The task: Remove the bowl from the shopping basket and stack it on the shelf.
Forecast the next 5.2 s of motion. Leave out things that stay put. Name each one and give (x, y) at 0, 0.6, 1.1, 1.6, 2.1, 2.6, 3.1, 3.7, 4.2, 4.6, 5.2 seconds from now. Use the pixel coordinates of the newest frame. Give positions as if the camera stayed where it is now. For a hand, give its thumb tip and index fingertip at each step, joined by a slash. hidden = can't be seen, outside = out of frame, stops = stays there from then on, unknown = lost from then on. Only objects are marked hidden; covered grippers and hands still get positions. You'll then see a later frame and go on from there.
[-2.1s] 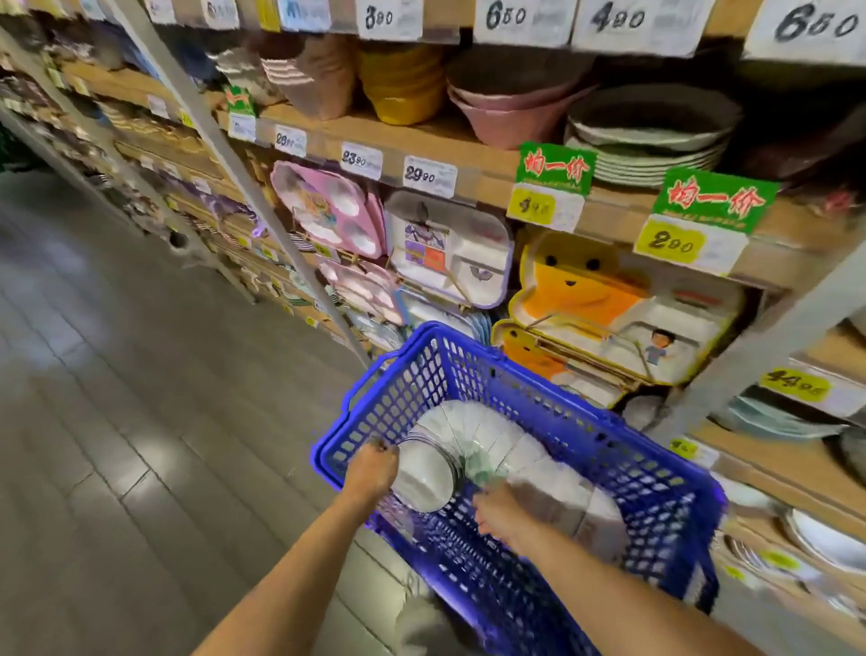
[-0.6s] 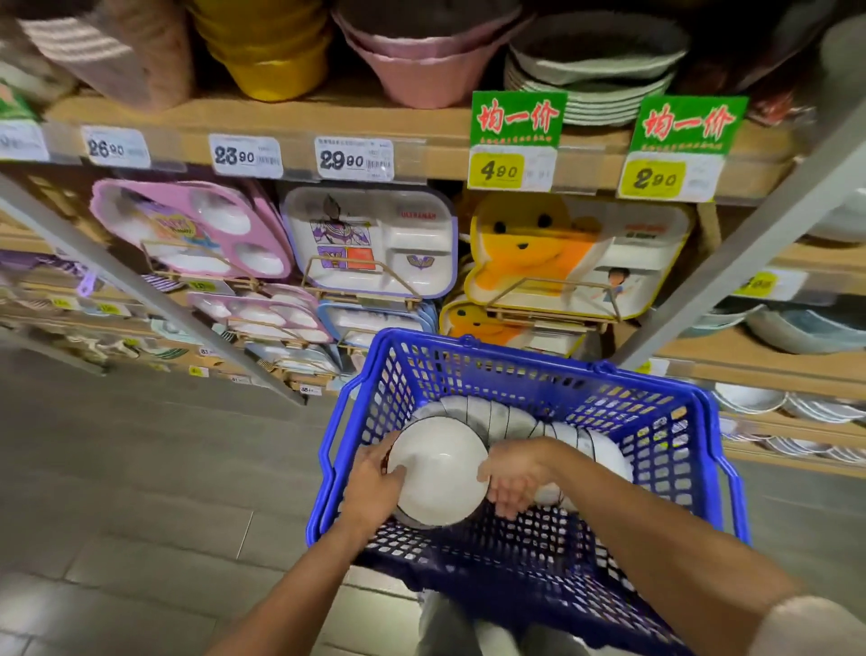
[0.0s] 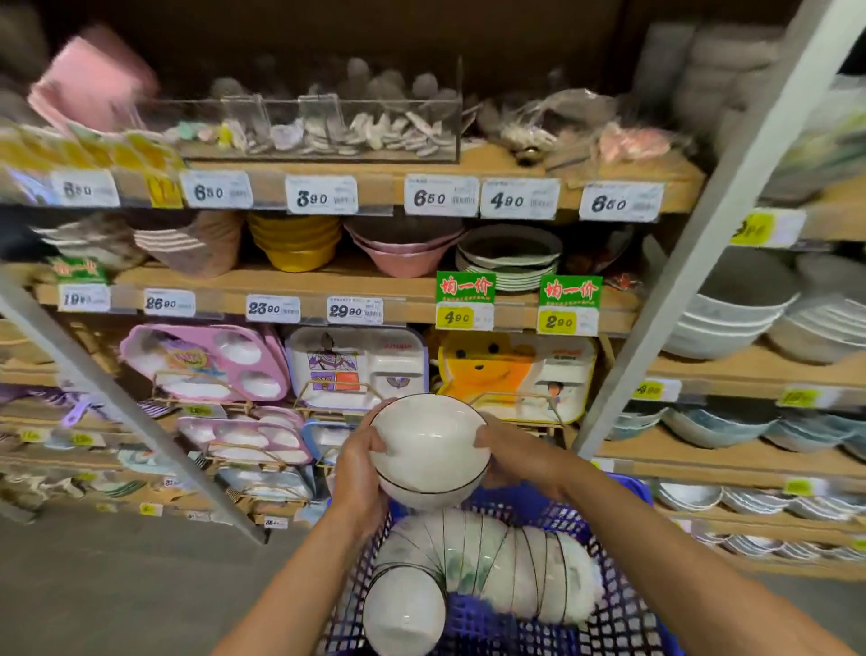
white bowl with green lotus pattern: (430, 450) (596, 395) outside outside outside outside outside outside outside outside outside
left hand: (387, 444)/(406, 405) (520, 333)/(566, 332) outside outside outside outside outside outside outside outside outside
right hand: (468, 436)/(450, 424) (669, 348)/(625, 332) outside outside outside outside outside outside outside outside outside

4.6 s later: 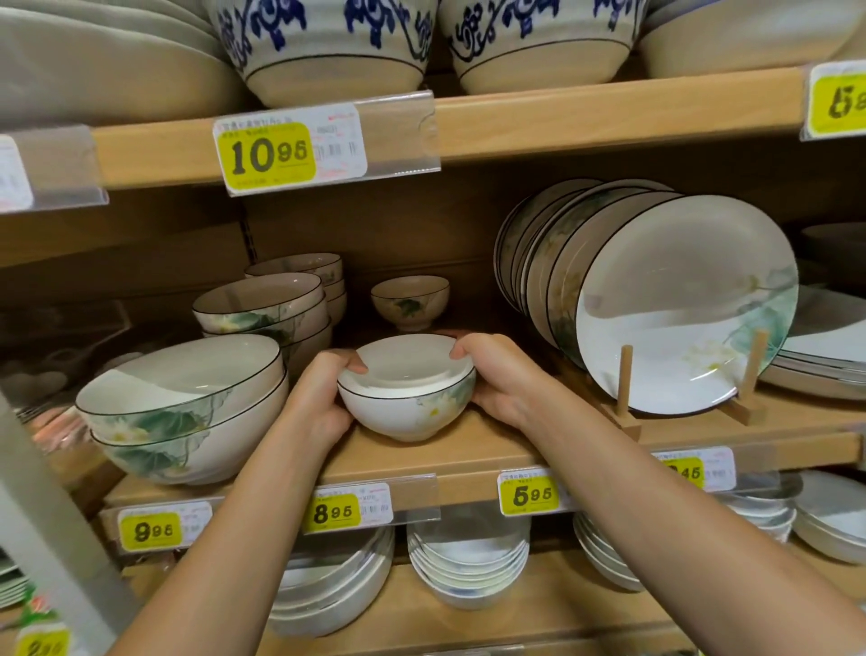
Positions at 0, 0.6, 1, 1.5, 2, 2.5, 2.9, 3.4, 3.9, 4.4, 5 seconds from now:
white bowl with green lotus pattern: (407, 387) (420, 389) (414, 292) (401, 257) (401, 258) (406, 273) (409, 282) stops
left hand: (363, 378)/(380, 357) (355, 382)/(369, 369) (360, 267)/(387, 265) (369, 246)/(376, 241) (373, 250)/(374, 244) (376, 262)/(394, 267) (380, 272)/(398, 276) (377, 264)/(387, 269) (356, 254)/(387, 256) outside/(133, 615) unknown
right hand: (452, 362)/(439, 347) (476, 367)/(458, 360) (460, 261)/(445, 266) (435, 232)/(447, 237) (428, 235)/(441, 236) (435, 243)/(434, 258) (436, 251)/(431, 271) (441, 258)/(445, 269) (462, 259)/(446, 273) (451, 497)/(404, 515) outside

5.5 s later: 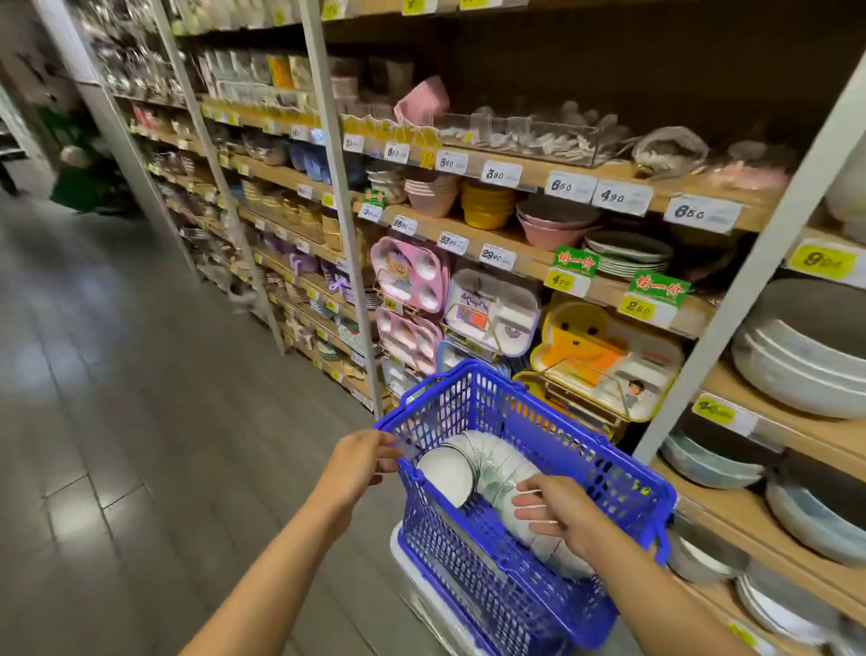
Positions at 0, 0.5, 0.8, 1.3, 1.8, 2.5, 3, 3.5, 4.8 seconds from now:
white bowl with green lotus pattern: (445, 476) (445, 476) (445, 476) (444, 482) (452, 463) (509, 343) (609, 304) outside outside
left hand: (380, 439)/(400, 442) (420, 409)/(421, 415) (436, 433)/(433, 441) (437, 465)/(429, 457) (443, 444)/(440, 435) (486, 317)/(518, 311) (592, 284)/(610, 274) outside outside
right hand: (529, 486)/(519, 494) (482, 481)/(474, 488) (466, 485)/(469, 498) (468, 505)/(464, 513) (479, 479)/(480, 487) (542, 357)/(534, 377) (688, 299)/(654, 280) outside outside

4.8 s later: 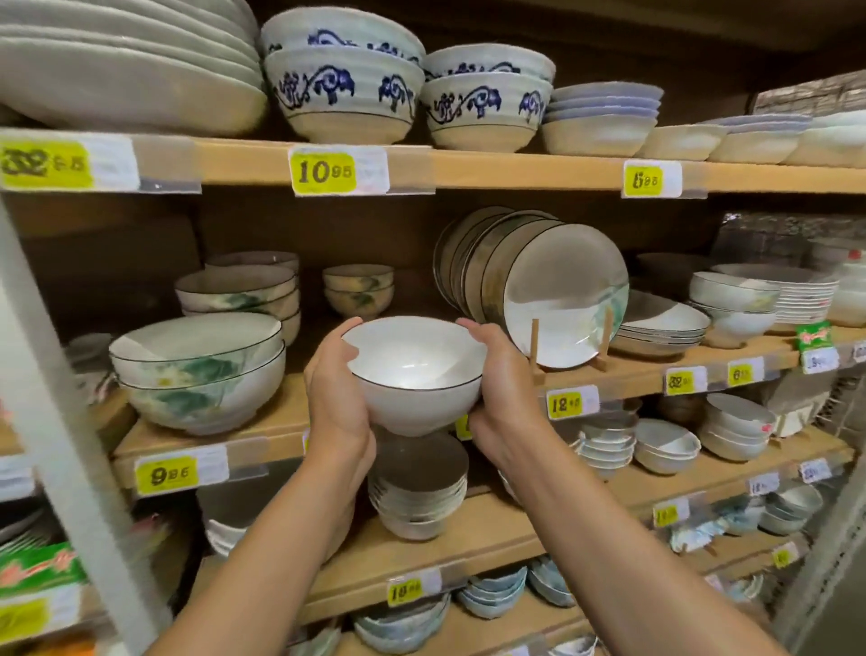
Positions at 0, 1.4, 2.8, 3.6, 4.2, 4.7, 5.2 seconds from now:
white bowl with green lotus pattern: (414, 373) (391, 348) (387, 315) (361, 245) (358, 261) stops
left hand: (354, 341)/(366, 315) (360, 354)/(352, 336) (354, 306)/(369, 299) (334, 232)/(342, 237) (326, 246)/(340, 253) (331, 251)/(311, 256) (330, 251)/(305, 261)
right hand: (466, 329)/(451, 321) (420, 318)/(407, 316) (410, 294)/(400, 305) (389, 223)/(374, 229) (385, 237)/(377, 253) (380, 238)/(397, 244) (380, 237)/(399, 243)

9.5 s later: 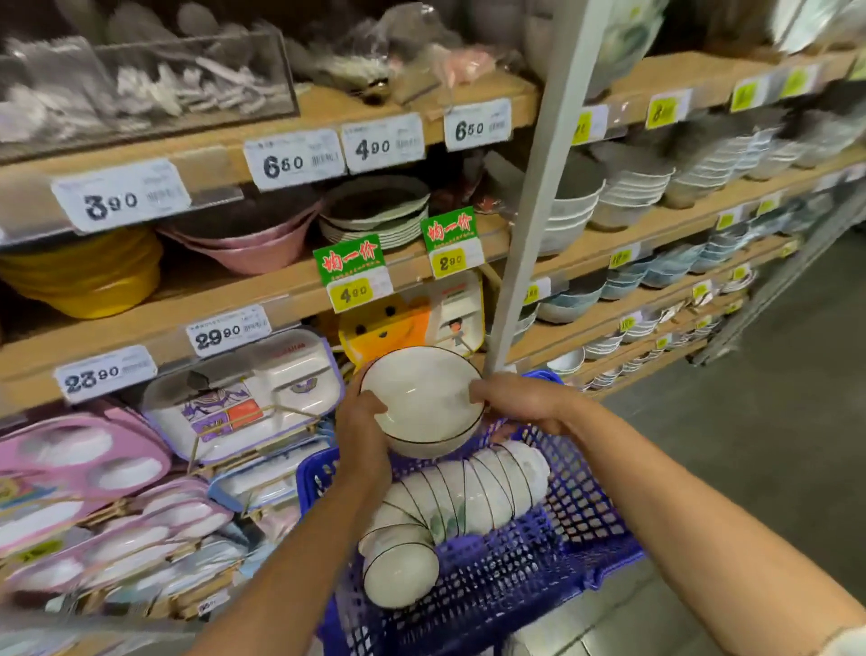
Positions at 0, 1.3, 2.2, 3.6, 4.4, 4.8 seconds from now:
white bowl with green lotus pattern: (422, 400) outside (710, 31) (672, 36) (658, 38) (664, 36)
left hand: (384, 406)/(384, 361) outside outside (649, 27)/(639, 15) (658, 24)/(620, 22) (643, 18)/(645, 8)
right hand: (466, 394)/(454, 407) outside (737, 7)/outside (698, 9)/outside (689, 35)/(657, 24) outside/(680, 5)

